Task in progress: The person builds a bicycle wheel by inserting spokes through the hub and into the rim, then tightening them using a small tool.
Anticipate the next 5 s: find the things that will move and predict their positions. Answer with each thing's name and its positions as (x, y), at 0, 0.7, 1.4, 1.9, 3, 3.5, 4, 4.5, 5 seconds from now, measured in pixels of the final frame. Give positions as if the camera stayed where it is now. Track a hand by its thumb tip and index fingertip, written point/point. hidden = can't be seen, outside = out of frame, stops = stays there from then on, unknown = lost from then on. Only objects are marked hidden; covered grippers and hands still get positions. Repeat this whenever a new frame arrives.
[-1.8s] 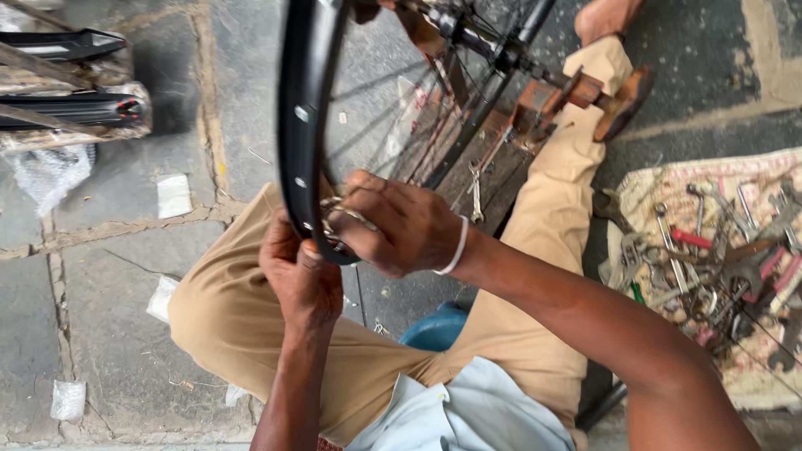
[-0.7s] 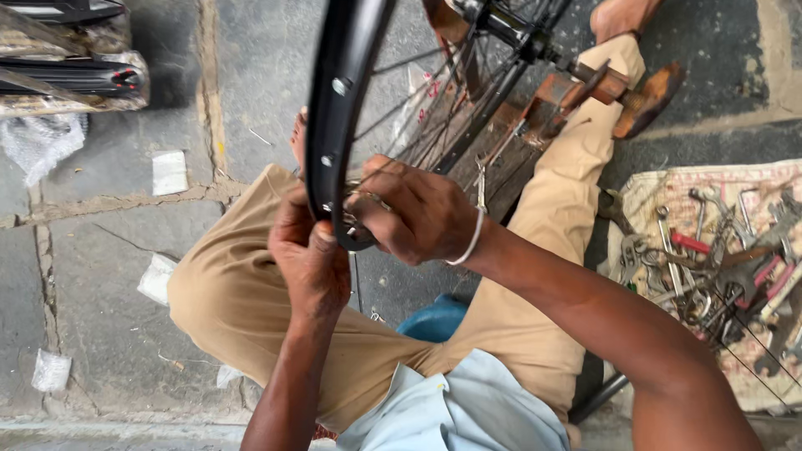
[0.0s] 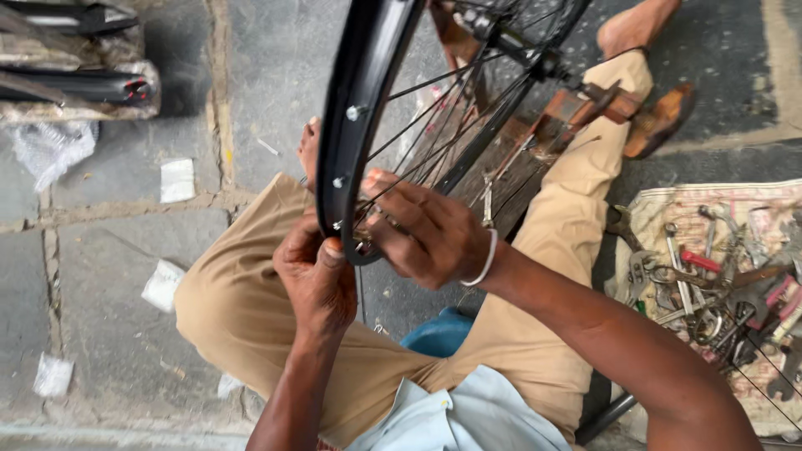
black spoked bicycle wheel: (432, 100) (434, 111) (431, 102) (435, 103) (457, 73) (456, 75) (456, 77) stops
round metal spoke wrench: (367, 225) (372, 226) (388, 214) (374, 228) (371, 237) (389, 240) (370, 243) (374, 236) (378, 235)
left hand: (332, 242)/(339, 214) (341, 249)/(343, 210) (326, 247)/(327, 214) (338, 246)/(340, 235) (340, 252)/(347, 230) stops
right hand: (371, 231)/(375, 215) (374, 232)/(384, 228) (391, 230)/(397, 209) (381, 252)/(365, 217) (382, 244)/(350, 210) (383, 248)/(389, 214) (387, 267)/(374, 248) (383, 243)/(362, 211) (381, 242)/(391, 225)

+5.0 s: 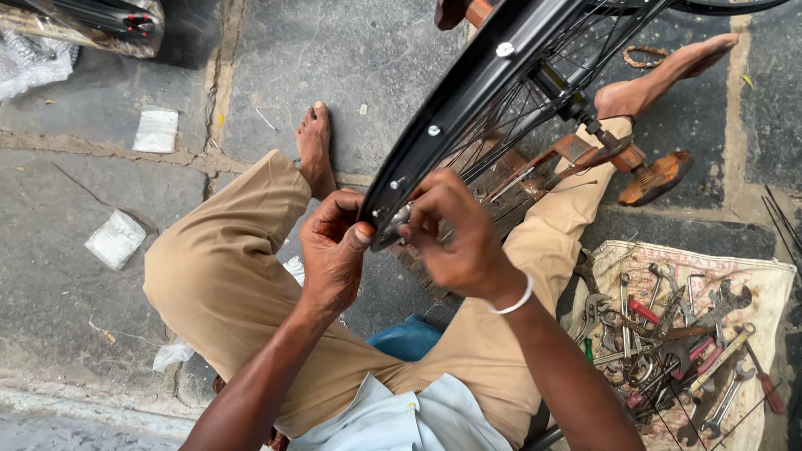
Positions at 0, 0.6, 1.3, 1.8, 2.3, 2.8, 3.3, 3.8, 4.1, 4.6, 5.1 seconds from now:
black spoked bicycle wheel: (504, 100) (484, 110) (480, 109) (484, 108) (481, 113) (478, 111) (482, 111) (481, 109) (487, 109) (483, 110) (493, 115)
round metal spoke wrench: (402, 223) (425, 203) (386, 221) (397, 221) (385, 219) (393, 223) (393, 222) (392, 222) (439, 217) (394, 218) (405, 223)
left hand: (362, 234)/(371, 211) (343, 228)/(350, 209) (351, 238)/(357, 212) (352, 235)/(359, 214) (353, 241)/(356, 209) (349, 234)/(349, 207) (353, 239)/(360, 207) (349, 235)/(348, 199) (344, 228)/(347, 207) (345, 228)/(351, 224) (356, 233)/(367, 214)
right hand: (404, 231)/(418, 216) (420, 222)/(442, 193) (387, 234)/(375, 186) (403, 238)/(409, 218) (387, 214)/(379, 179) (405, 243)/(405, 223) (384, 232)/(396, 203) (377, 244)/(377, 217) (429, 235)/(446, 213) (400, 237)/(394, 214) (404, 237)/(405, 207)

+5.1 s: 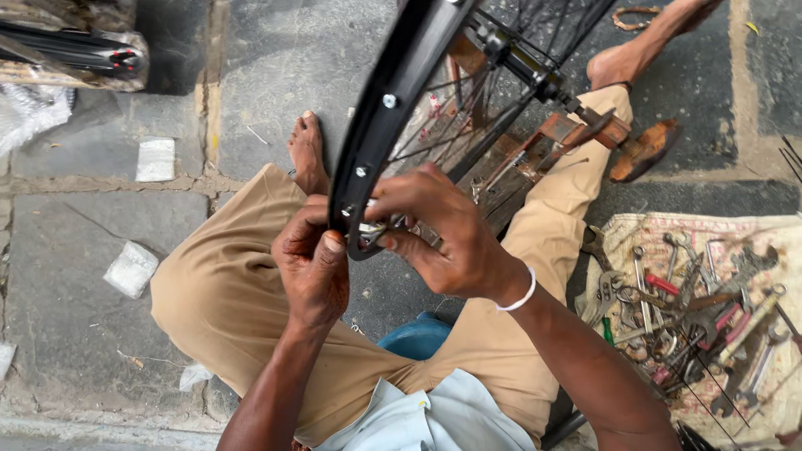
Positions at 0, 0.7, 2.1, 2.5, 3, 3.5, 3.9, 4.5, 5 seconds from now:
black spoked bicycle wheel: (457, 106) (460, 97) (453, 96) (463, 96) (460, 101) (461, 103) (454, 98) (452, 99) (459, 84)
left hand: (334, 240)/(347, 220) (333, 238)/(351, 212) (337, 238)/(353, 207) (339, 238)/(358, 212) (337, 240)/(355, 217) (342, 237)/(363, 207) (344, 233)/(357, 203) (337, 225)/(354, 190) (337, 214)/(351, 193)
right hand: (379, 239)/(372, 210) (369, 227)/(382, 215) (383, 220)/(388, 210) (376, 233)/(374, 214) (380, 239)/(389, 231) (386, 214)/(387, 208) (386, 210)/(394, 211) (384, 209)/(392, 206) (388, 232)/(397, 226)

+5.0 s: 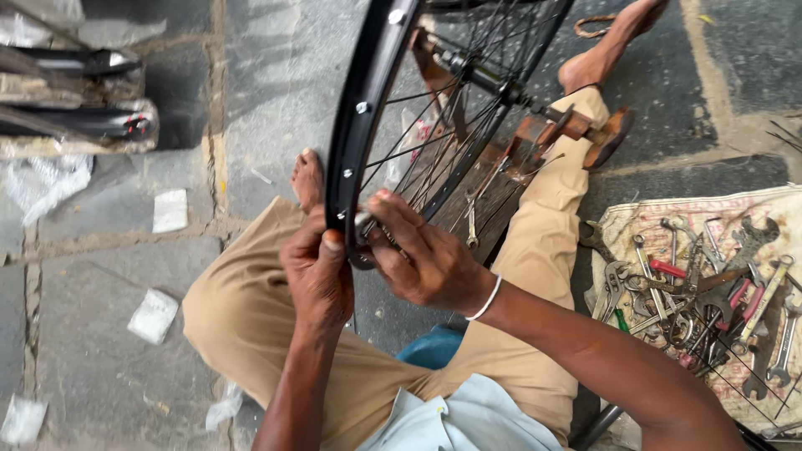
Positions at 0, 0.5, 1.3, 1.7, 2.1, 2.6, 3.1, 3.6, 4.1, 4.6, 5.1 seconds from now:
black spoked bicycle wheel: (432, 106) (431, 109) (428, 122) (431, 129) (433, 118) (424, 122) (426, 119) (426, 123) (434, 113) (416, 125) (453, 119)
round metal spoke wrench: (367, 231) (368, 222) (376, 233) (377, 232) (375, 229) (386, 222) (369, 218) (369, 223) (364, 228) (355, 235) (375, 220)
left hand: (332, 231)/(346, 213) (340, 234)/(356, 220) (343, 239)/(356, 231) (347, 246)/(357, 225) (349, 243)/(356, 222) (335, 243)/(339, 237) (333, 250)/(335, 223) (336, 256)/(332, 218) (336, 246)/(340, 220) (336, 252)/(331, 212) (343, 229)/(349, 207)
right hand: (380, 243)/(386, 236) (384, 216)/(377, 204) (387, 249)/(380, 211) (385, 224)/(387, 217) (384, 228)/(375, 216) (386, 241)/(397, 214) (386, 255)/(378, 234) (378, 239)/(385, 226) (359, 223)/(362, 190) (351, 235)/(357, 213) (373, 222)/(375, 205)

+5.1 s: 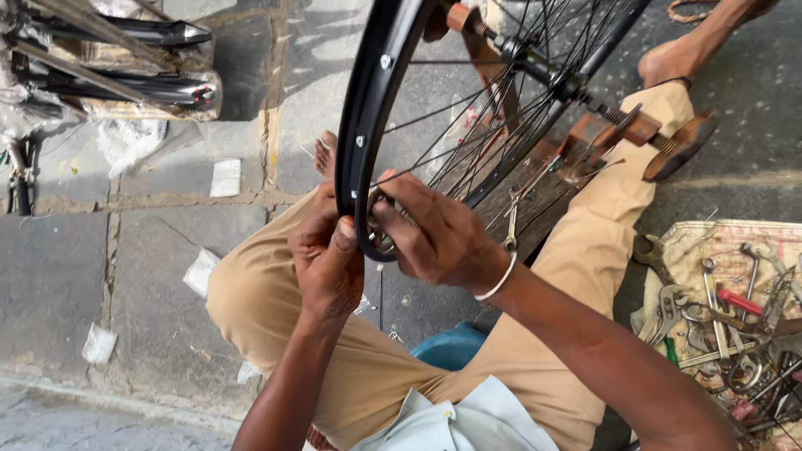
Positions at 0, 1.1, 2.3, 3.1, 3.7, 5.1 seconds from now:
black spoked bicycle wheel: (470, 103) (450, 108) (428, 122) (432, 123) (439, 120) (441, 119)
round metal spoke wrench: (380, 215) (376, 210) (362, 220) (379, 222) (372, 227) (370, 227)
left hand: (349, 224)/(358, 200) (343, 218)/(355, 196) (334, 239)/(342, 211) (343, 250)/(358, 230) (340, 252)/(351, 231) (337, 250)/(349, 231)
right hand: (380, 216)/(378, 199) (385, 222)/(385, 204) (365, 228)/(374, 213) (383, 234)/(385, 205) (365, 229)/(375, 210) (360, 230)/(374, 212)

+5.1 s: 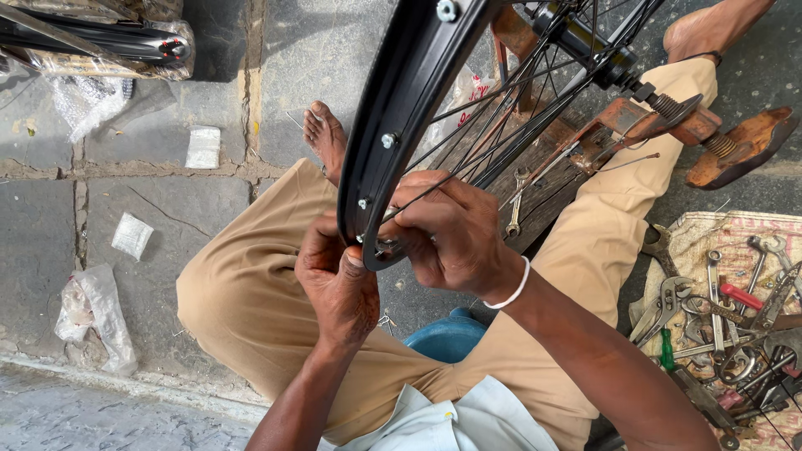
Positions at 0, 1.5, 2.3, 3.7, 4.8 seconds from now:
black spoked bicycle wheel: (479, 103) (475, 100) (490, 90) (489, 96) (477, 99)
left hand: (347, 248)/(360, 224) (342, 255)/(347, 220) (343, 251)/(359, 226) (351, 250)/(368, 218) (337, 255)/(344, 213)
right hand: (378, 232)/(396, 213) (377, 248)/(379, 221) (407, 270)/(389, 250) (406, 239)/(384, 201) (386, 247)/(364, 203)

